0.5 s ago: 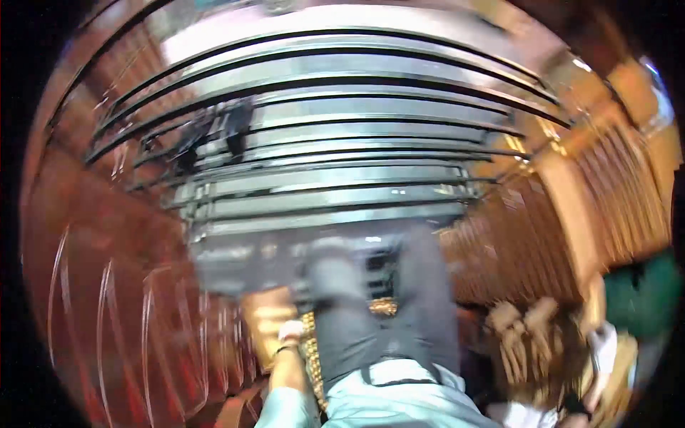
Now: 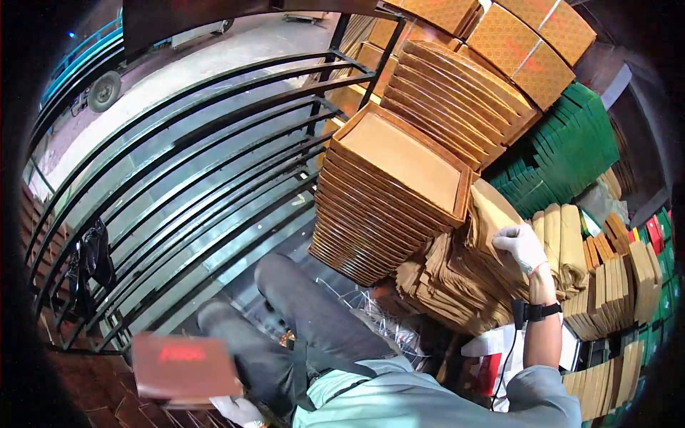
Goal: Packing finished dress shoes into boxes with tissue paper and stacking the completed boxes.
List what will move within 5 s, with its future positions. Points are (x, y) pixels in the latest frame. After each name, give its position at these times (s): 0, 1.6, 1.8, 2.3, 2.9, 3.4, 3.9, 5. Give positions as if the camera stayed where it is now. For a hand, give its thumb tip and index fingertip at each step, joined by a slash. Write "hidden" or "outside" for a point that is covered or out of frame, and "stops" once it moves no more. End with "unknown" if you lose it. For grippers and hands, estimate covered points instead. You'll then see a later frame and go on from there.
dark brown shoe box: (184, 369) hidden hidden (280, 320) (286, 323) (285, 319) (264, 297) hidden
tan tissue paper sheet: (499, 230) (263, 333) (248, 335) (265, 336) (279, 323) (285, 341) (265, 300) hidden
pair of black dress shoes: (91, 262) (105, 269) (147, 272) (314, 237) (309, 250) (291, 293) hidden hidden
gold patterned box lid: (401, 160) (401, 160) (401, 160) (401, 160) (401, 160) (397, 151) (324, 251) (312, 321)
left hand: (231, 388)/(227, 383) (243, 352)/(251, 353) (213, 367)/(218, 361) (272, 340)/(269, 329) (356, 383)/(341, 356) (279, 325)/(265, 301) (294, 360)/(259, 338) (275, 327)/(249, 296)
right hand: (497, 242)/(496, 245) (82, 276)/(87, 263) (119, 278)/(121, 268) (319, 291)/(300, 270) (351, 260)/(328, 254) (385, 195)/(395, 182) (389, 272)/(383, 261) (325, 282)/(318, 234)

